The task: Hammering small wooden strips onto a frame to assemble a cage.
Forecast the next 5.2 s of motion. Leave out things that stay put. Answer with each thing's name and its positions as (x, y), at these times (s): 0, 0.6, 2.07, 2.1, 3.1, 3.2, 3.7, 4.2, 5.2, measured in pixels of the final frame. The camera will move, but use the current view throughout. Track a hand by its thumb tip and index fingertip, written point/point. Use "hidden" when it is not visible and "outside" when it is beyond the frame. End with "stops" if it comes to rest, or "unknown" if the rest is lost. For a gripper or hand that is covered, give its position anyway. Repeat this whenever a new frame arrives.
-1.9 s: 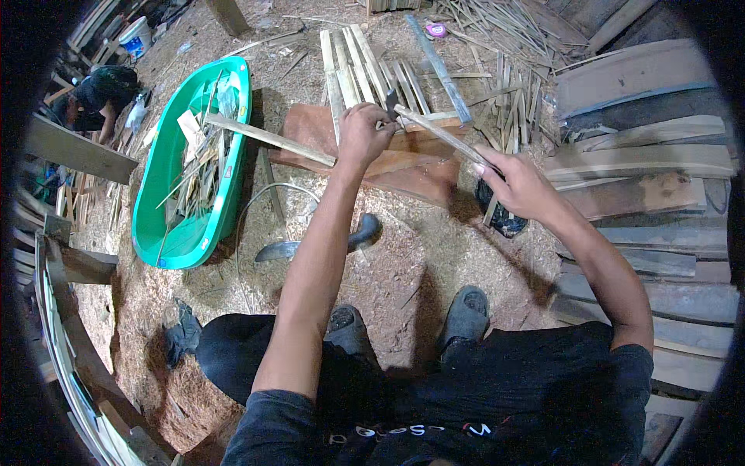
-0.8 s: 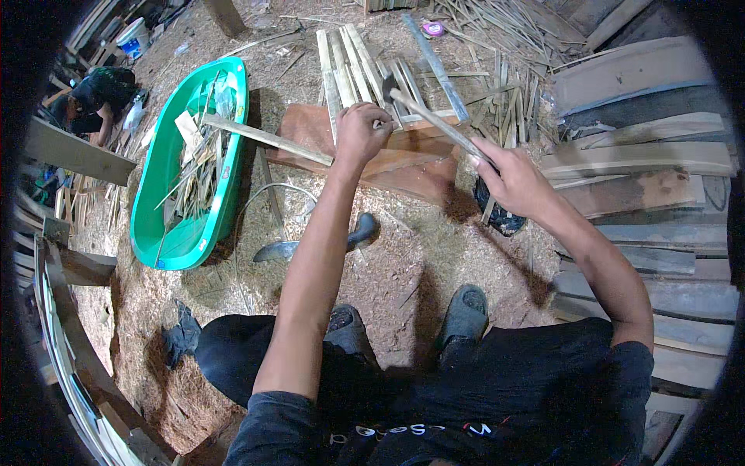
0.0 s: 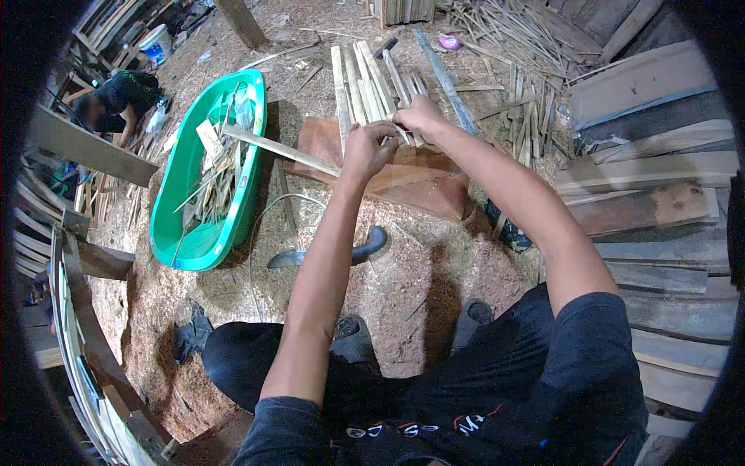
hammer with wooden handle: (398, 82) (394, 75) (392, 79) (390, 76) (435, 127) (438, 148) (442, 144) (441, 141) (391, 78)
right hand: (393, 117)/(402, 113) (385, 117)/(396, 111) (396, 114)/(404, 109) (399, 115)/(407, 108) (478, 168)/(484, 172) (474, 173)/(482, 176) (477, 177)/(480, 174) (469, 176)/(478, 180) (385, 114)/(393, 107)

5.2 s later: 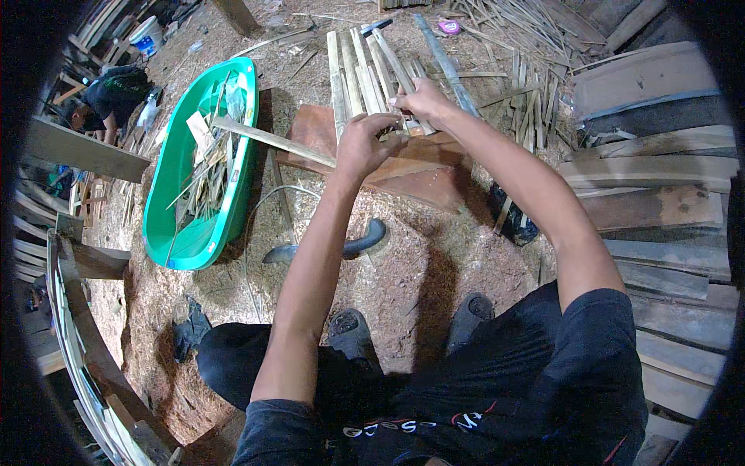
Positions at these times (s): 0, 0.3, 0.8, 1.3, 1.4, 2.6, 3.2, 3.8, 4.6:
hammer with wooden handle: (395, 65) (390, 64) (451, 128) (447, 139) (447, 139) (449, 142) (449, 130) (455, 118) (405, 94)
left hand: (401, 138)/(397, 121) (399, 140)/(395, 124) (403, 139)/(398, 125) (403, 140)/(397, 127) (403, 141)/(398, 128) (405, 142)/(392, 109) (405, 141)/(393, 111) (404, 140)/(393, 108) (371, 131)/(368, 103)
right hand: (389, 103)/(397, 95) (399, 99)/(407, 93) (492, 159)/(491, 146) (487, 173)/(489, 156) (488, 175)/(490, 156) (485, 177)/(486, 160) (486, 172)/(487, 153) (491, 165)/(492, 154) (424, 124)/(430, 122)

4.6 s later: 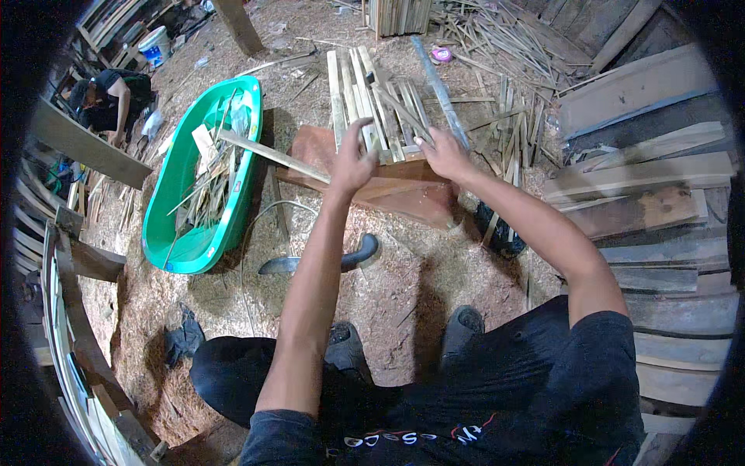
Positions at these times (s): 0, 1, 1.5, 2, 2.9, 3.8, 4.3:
hammer with wooden handle: (403, 113) (428, 149) (425, 146) (432, 168) (446, 116) (429, 156) (446, 137)
left hand: (371, 146)/(369, 120) (367, 131)/(356, 136) (363, 131)/(352, 137) (368, 131)/(356, 138) stops
right hand: (419, 141)/(425, 140) (447, 191)/(455, 199) (445, 193)/(446, 196) (447, 203)/(451, 211) (462, 173)/(456, 186) (451, 195)/(456, 207) (466, 187)/(462, 192)

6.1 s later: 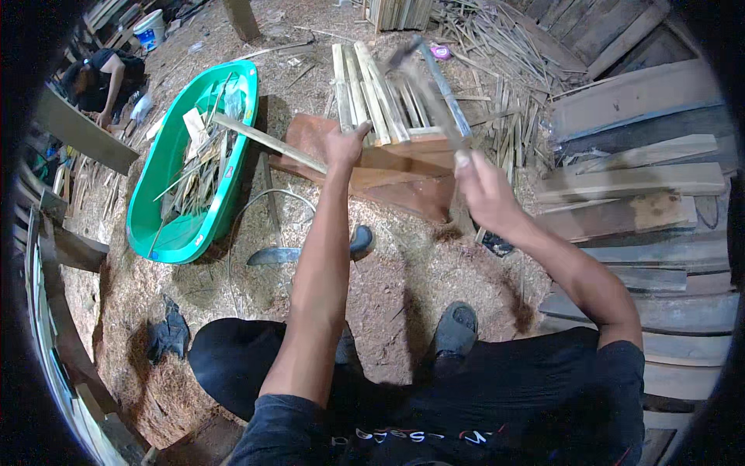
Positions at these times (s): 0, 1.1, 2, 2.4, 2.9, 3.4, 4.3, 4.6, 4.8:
hammer with wooden handle: (436, 107) (455, 170) (441, 181) (449, 176) (444, 184) (441, 185) (458, 108) (430, 95) (422, 103)
slatted wooden cage frame: (395, 107) (398, 107) (396, 110) (399, 111) (398, 113) (397, 114) (401, 123) (410, 127) (403, 126)
left hand: (369, 124)/(354, 129) (369, 123)/(359, 126) (366, 124)/(353, 130) (369, 125)/(357, 130) (368, 127)/(357, 129) (364, 128)/(351, 133) (367, 146)/(359, 150) (375, 163)/(371, 160) (369, 165)/(363, 164)
right hand: (454, 172)/(454, 178) (470, 187)/(461, 208) (453, 206)/(447, 225) (462, 200)/(455, 220) (452, 213)/(450, 226) (448, 218)/(445, 230) (436, 143)/(449, 158) (400, 117)/(411, 122) (393, 121)/(400, 122)

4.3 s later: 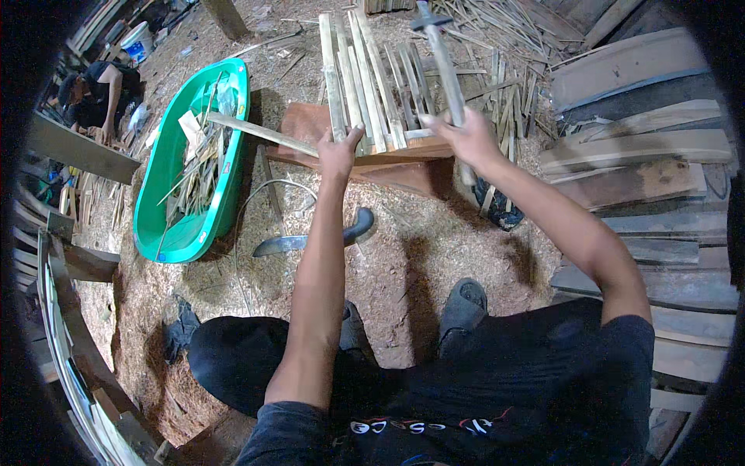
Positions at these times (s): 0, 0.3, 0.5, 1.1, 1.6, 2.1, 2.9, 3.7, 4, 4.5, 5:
hammer with wooden handle: (448, 79) (421, 69) (414, 79) (401, 69) (405, 65) (435, 67) (446, 78) (474, 42) (416, 71) (404, 72) (405, 80)
left hand: (361, 126)/(354, 131) (370, 143)/(366, 140) (364, 144)/(359, 145) (364, 141)/(358, 142) (366, 141)/(362, 140) (370, 118)/(364, 122) (359, 109)/(352, 114) (368, 144)/(369, 147) (369, 124)/(370, 127) (362, 126)/(365, 127) (361, 130)/(366, 131)
right hand: (429, 116)/(444, 130) (392, 94)/(404, 98) (386, 99)/(394, 99) (386, 93)/(389, 91) (390, 90)/(393, 90) (437, 94)/(442, 96) (475, 119)/(482, 135) (472, 76)/(471, 79) (413, 107)/(413, 101) (402, 110)/(404, 110) (403, 114)/(406, 116)

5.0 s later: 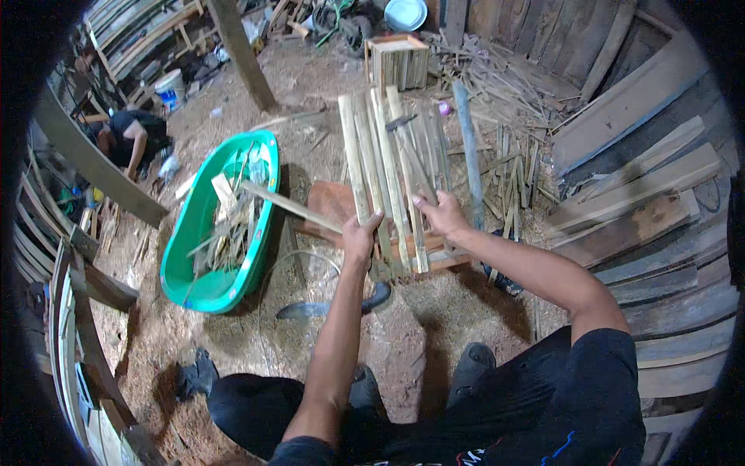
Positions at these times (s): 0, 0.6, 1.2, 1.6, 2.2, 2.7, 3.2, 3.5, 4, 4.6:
hammer with wooden handle: (416, 165) (413, 160) (454, 144) (470, 148) (471, 167) (507, 203) (539, 236) (531, 260) stops
slatted wooden cage frame: (410, 189) (409, 185) (402, 177) (402, 172) (403, 175) (402, 174) (393, 184) stops
pale thin wooden strip: hidden hidden hidden hidden hidden (527, 177) (527, 177) (527, 177) (525, 173) (507, 82)
left hand: (379, 211)/(383, 211) (376, 199)/(380, 202) (364, 184)/(364, 190) (353, 176)/(359, 190) (355, 172)/(354, 187) (395, 189)/(391, 180) (509, 238)/(506, 232) (515, 225)/(515, 209) (522, 213)/(518, 191) (503, 113)/(503, 104)
right hand: (415, 195)/(417, 196) (411, 191)/(417, 195) (458, 171)/(460, 171) (463, 178)/(472, 176) (460, 182)/(467, 194) (506, 218)/(507, 224) (532, 246)/(536, 245) (525, 214)/(525, 211) (522, 207)/(521, 204) (520, 145)/(515, 140)

